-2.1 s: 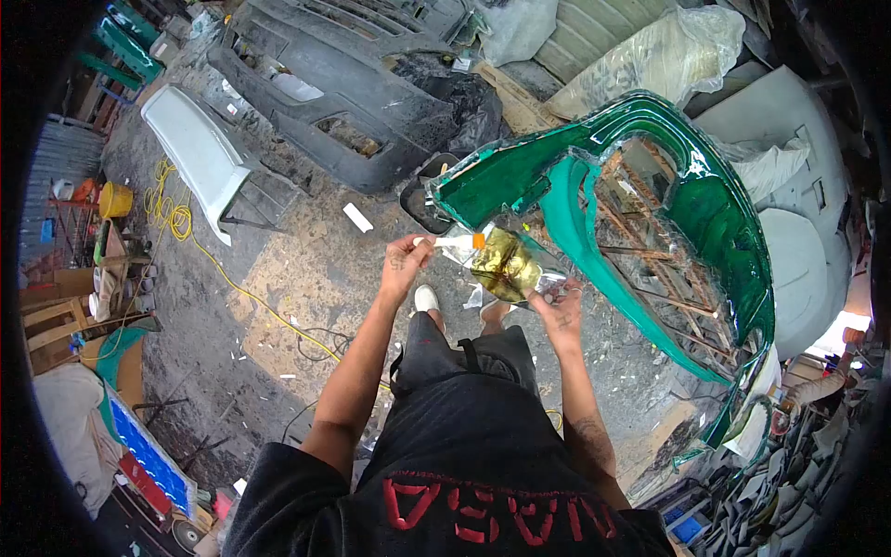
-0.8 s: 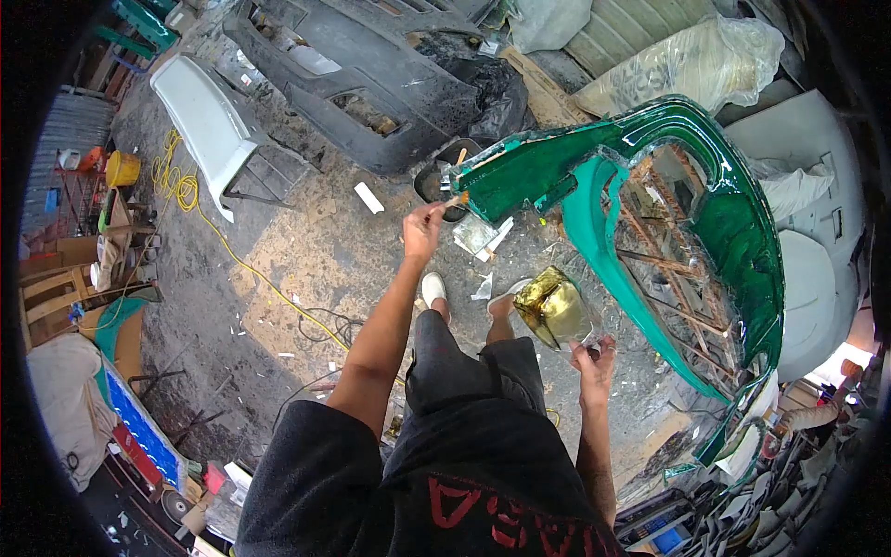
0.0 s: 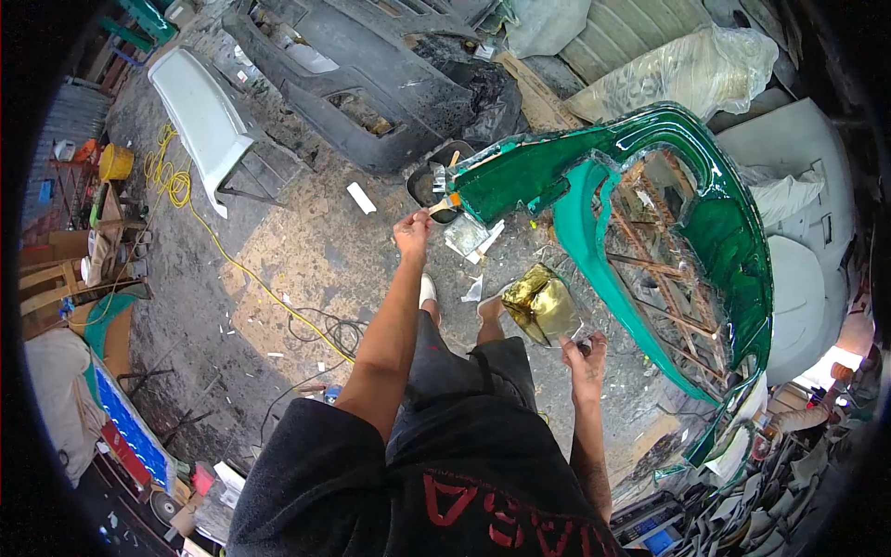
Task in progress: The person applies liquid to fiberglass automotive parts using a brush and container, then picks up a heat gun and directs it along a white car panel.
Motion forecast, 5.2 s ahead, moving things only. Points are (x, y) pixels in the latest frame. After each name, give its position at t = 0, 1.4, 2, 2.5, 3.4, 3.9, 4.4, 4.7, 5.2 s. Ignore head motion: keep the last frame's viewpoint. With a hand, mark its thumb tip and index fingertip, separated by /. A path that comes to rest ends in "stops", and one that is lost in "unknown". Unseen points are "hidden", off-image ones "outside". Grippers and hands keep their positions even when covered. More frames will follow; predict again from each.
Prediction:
small paintbrush with orange bristles: (441, 206) (483, 254) (436, 201) (478, 224) (446, 205) (454, 210) (410, 219) (437, 241) (537, 274)
clear plastic container of yellowish liquid: (544, 306) (514, 272) (550, 302) (555, 311) (556, 319) (559, 323) (579, 333) (604, 344) (639, 365)
left hand: (423, 208)/(428, 215) (466, 255)/(471, 249) (423, 205)/(426, 207) (468, 230)/(469, 224) (440, 215)/(441, 209) (442, 211)/(443, 209) (393, 226)/(399, 226) (421, 252)/(422, 248) (522, 288)/(518, 282)
right hand: (565, 342)/(588, 332) (526, 300)/(560, 289) (565, 337)/(586, 333) (571, 347)/(592, 343) (572, 358)/(591, 351) (566, 357)/(589, 356) (583, 367)/(599, 363) (613, 373)/(622, 364) (645, 390)/(655, 377)

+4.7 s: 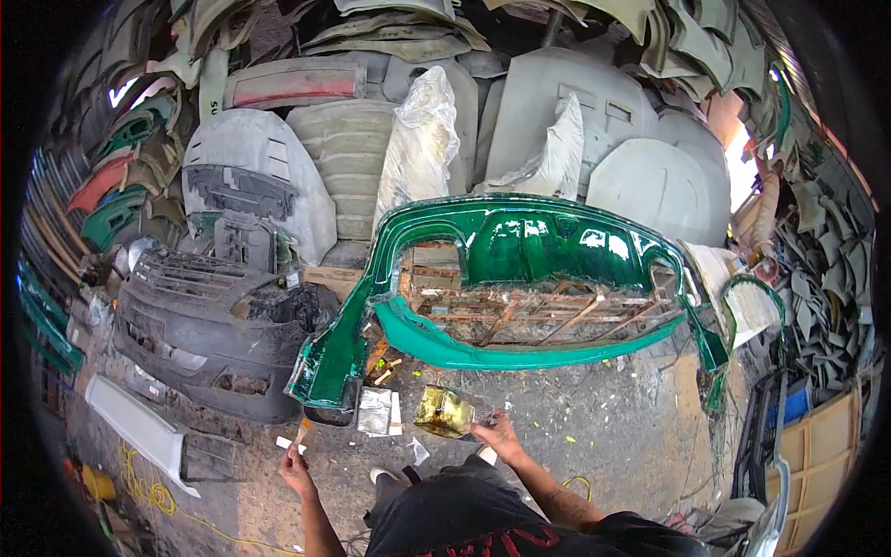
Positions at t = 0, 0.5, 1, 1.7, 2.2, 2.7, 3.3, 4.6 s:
small paintbrush with orange bristles: (299, 436) (364, 412) (335, 440) (288, 378) (382, 393) (341, 387) (307, 382) (308, 356)
clear plastic container of yellowish liquid: (450, 414) (521, 394) (520, 393) (472, 401) (401, 392) (367, 384) (348, 348) (381, 308)
left hand: (293, 448)/(297, 446) (358, 427)/(359, 426) (336, 456)/(334, 451) (279, 388)/(282, 386) (379, 398)/(379, 389) (326, 395)/(329, 393) (300, 398)/(306, 398) (308, 367)/(307, 367)
right hand: (470, 426)/(491, 411) (546, 404)/(554, 385) (550, 399)/(556, 386) (495, 416)/(515, 404) (417, 409)/(446, 383) (386, 396)/(410, 370) (367, 347)/(386, 329) (405, 299)/(414, 286)

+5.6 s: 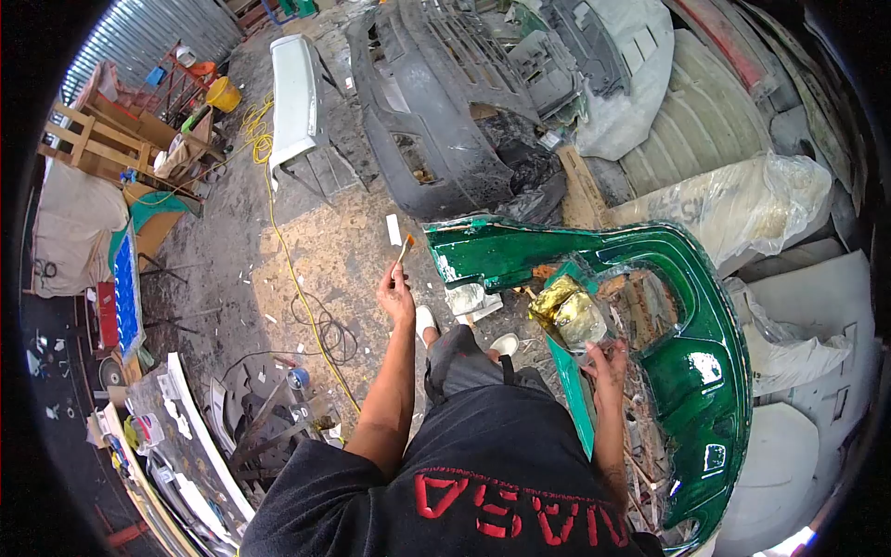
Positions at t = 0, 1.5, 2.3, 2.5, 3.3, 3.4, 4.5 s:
small paintbrush with orange bristles: (404, 252) (422, 240) (480, 285) (530, 349) (650, 462) (662, 458) (680, 469)
clear plastic container of yellowish liquid: (571, 315) (562, 354) (529, 459) (538, 491) (570, 543) (577, 542) (609, 549)
left hand: (400, 266)/(399, 260) (408, 253)/(411, 247) (450, 287)/(459, 280) (503, 349)/(510, 340) (639, 462)/(636, 455) (653, 458)/(651, 450) (672, 472)/(676, 469)
right hand: (591, 345)/(612, 337) (573, 392)/(590, 393) (516, 488)/(531, 489) (523, 519)/(533, 516) outside outside outside

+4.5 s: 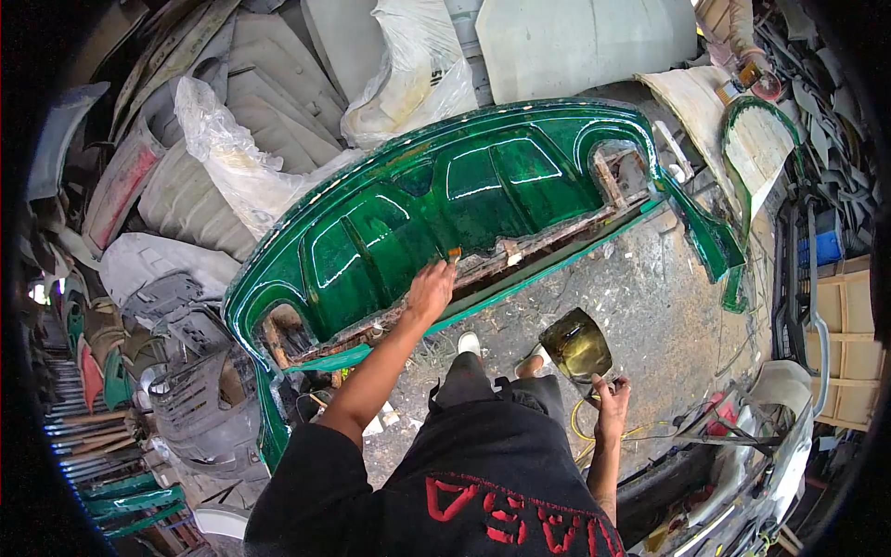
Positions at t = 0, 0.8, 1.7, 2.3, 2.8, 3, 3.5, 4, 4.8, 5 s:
small paintbrush with orange bristles: (451, 260) (466, 256) (616, 232) (535, 233) (437, 214) (403, 199) (463, 192) (615, 207) (709, 246) (707, 249)
clear plastic container of yellowish liquid: (578, 348) (588, 311) (642, 228) (599, 225) (575, 232) (590, 242) (639, 274) (700, 307) (743, 332) (741, 326)
left hand: (453, 274)/(452, 265) (448, 268)/(447, 261) (616, 239)/(611, 233) (512, 243)/(514, 248) (416, 229)/(420, 234) (386, 215)/(390, 220) (441, 202)/(444, 205) (601, 206)/(599, 209) (708, 238)/(702, 241) (705, 240)/(700, 243)
right hand: (599, 378)/(615, 374) (609, 337)/(624, 330) (660, 247)/(666, 225) (632, 235)/(627, 223) (611, 246)/(615, 235) (627, 262)/(633, 252) (664, 300)/(669, 301) (716, 329)/(714, 330) (752, 354)/(750, 360) (752, 347)/(749, 355)

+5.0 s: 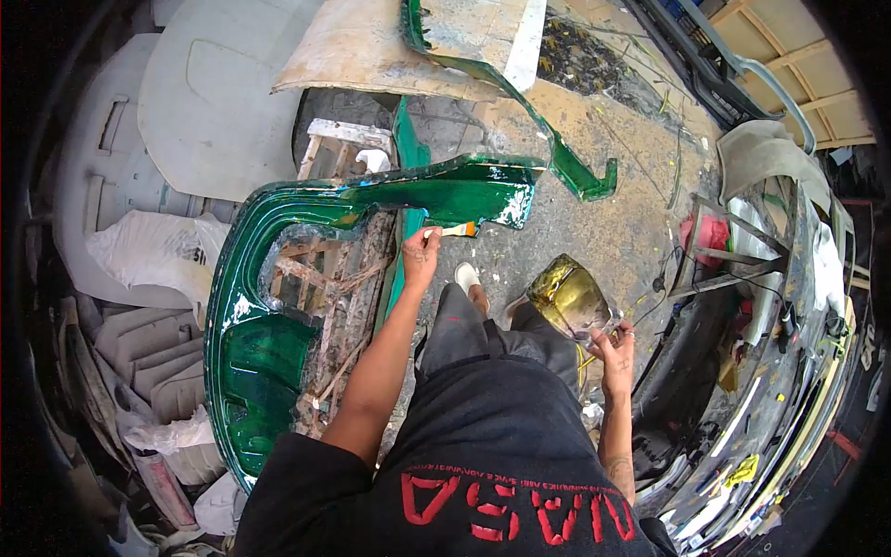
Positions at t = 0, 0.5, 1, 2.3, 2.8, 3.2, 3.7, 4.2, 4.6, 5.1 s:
small paintbrush with orange bristles: (454, 231) (450, 226) (454, 224) (442, 229) (418, 226) (407, 226) (453, 235) (506, 260) (468, 255) (435, 230)
clear plastic container of yellowish liquid: (571, 298) (572, 281) (578, 278) (573, 275) (569, 274) (565, 273) (542, 261) (534, 258) (528, 261) (552, 261)
left hand: (438, 230)/(439, 232) (438, 227)/(438, 228) (438, 225)/(440, 227) (425, 234)/(427, 237) (405, 235)/(406, 235) (393, 236)/(396, 236) (427, 241)/(431, 239) (502, 259)/(501, 256) (444, 252)/(448, 256) (412, 235)/(416, 244)
right hand: (597, 333)/(615, 321) (602, 314)/(618, 299) (608, 309)/(624, 294) (605, 305)/(622, 290) (603, 303)/(620, 287) (599, 302)/(617, 286) (570, 287)/(595, 268) (546, 286)/(583, 261) (550, 282)/(576, 272) (580, 288)/(595, 278)

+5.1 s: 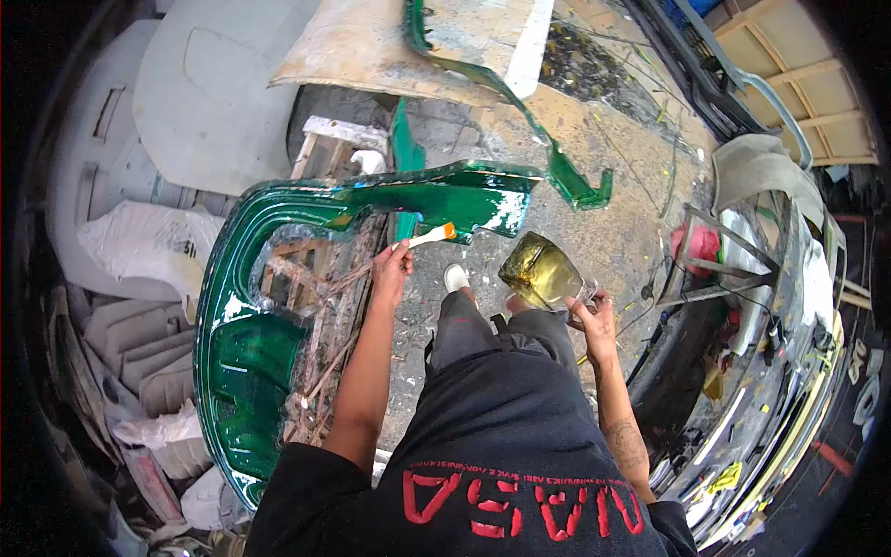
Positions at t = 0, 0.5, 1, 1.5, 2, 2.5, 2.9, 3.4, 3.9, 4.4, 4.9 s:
small paintbrush with orange bristles: (429, 237) (502, 211) (527, 207) (528, 211) (527, 218) (523, 229) (526, 219) (525, 223) (527, 220) (545, 209) (543, 210)
clear plastic container of yellowish liquid: (544, 273) (613, 265) (644, 234) stops
left hand: (405, 241)/(409, 249) (485, 216)/(488, 224) (522, 222)/(516, 218) (525, 226)/(517, 221) (526, 232)/(519, 227) (521, 243)/(515, 236) (526, 234)/(517, 229) (523, 238)/(516, 232) (527, 234)/(518, 228) (547, 228)/(547, 211) (546, 228)/(544, 213)
right hand: (571, 301)/(586, 291) (641, 290)/(649, 284) (674, 249)/(677, 236) (677, 244)/(677, 229) (676, 247)/(675, 232) (676, 248)/(676, 234) (674, 247)/(674, 230) stops

